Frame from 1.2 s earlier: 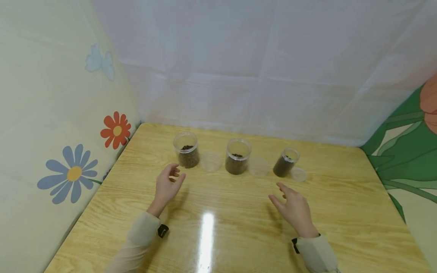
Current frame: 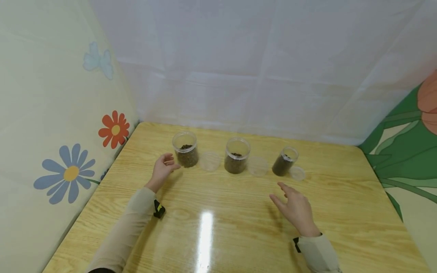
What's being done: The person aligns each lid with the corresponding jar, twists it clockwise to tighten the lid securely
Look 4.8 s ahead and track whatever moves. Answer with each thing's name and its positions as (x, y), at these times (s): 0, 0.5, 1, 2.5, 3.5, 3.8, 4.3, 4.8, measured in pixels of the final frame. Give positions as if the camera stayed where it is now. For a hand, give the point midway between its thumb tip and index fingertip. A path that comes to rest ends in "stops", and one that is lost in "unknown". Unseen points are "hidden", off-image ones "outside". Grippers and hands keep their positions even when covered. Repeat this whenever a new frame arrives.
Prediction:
left hand: (176, 160) (179, 157) (182, 154) (187, 150) stops
right hand: (277, 191) (279, 191) (280, 192) (269, 192) (231, 184) (223, 182) (216, 176) (211, 172)

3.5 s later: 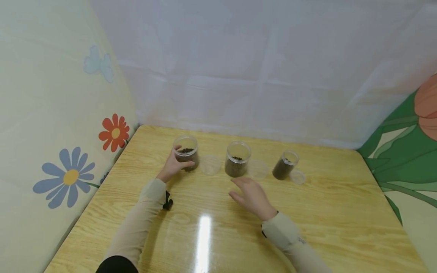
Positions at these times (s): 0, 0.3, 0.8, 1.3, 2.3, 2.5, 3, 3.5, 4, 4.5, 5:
right hand: (232, 188) (225, 185) (217, 180) (211, 175) (205, 168) (204, 166) (202, 165) (202, 165) (202, 166) stops

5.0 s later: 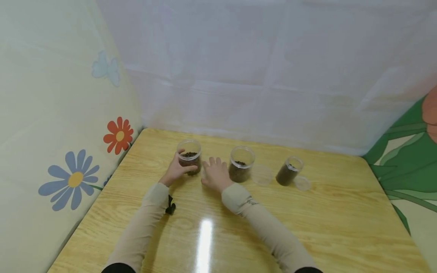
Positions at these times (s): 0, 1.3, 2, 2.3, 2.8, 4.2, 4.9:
wide clear jar of coffee beans: (190, 158) (189, 158) (189, 161) (190, 164) (194, 169) (208, 181) (216, 187)
wide clear plastic lid: (212, 172) (212, 182) (214, 183) (217, 184) (222, 186) (244, 187) (259, 186)
left hand: (191, 158) (191, 157) (191, 161) (192, 165) (195, 170) (210, 184) (217, 189)
right hand: (203, 172) (203, 183) (207, 184) (209, 184) (215, 186) (238, 188) (253, 186)

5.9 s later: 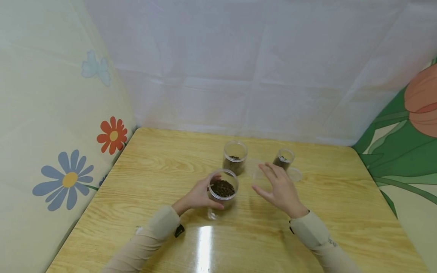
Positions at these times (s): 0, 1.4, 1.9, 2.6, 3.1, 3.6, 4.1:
wide clear jar of coffee beans: (223, 189) (233, 194) stops
wide clear plastic lid: (262, 177) (263, 177) (262, 178) (259, 181) (255, 184) (247, 186) (245, 186)
left hand: (224, 192) (235, 196) stops
right hand: (259, 176) (260, 177) (259, 179) (257, 183) (252, 185) (243, 187) (239, 186)

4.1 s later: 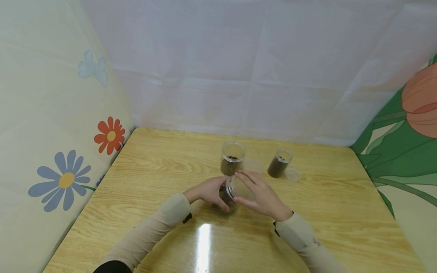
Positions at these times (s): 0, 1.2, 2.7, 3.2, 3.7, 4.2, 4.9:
right hand: (237, 187) (236, 189) (244, 185) (244, 192) (243, 192) (242, 191) (243, 188)

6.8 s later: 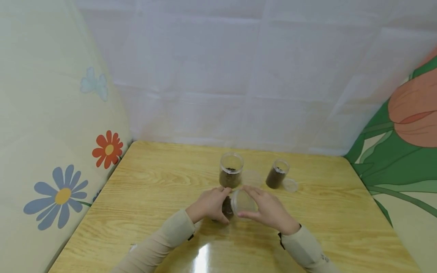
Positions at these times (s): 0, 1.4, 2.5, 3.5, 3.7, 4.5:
right hand: (242, 201) (242, 203) (242, 207) (243, 210) (242, 208) (244, 213)

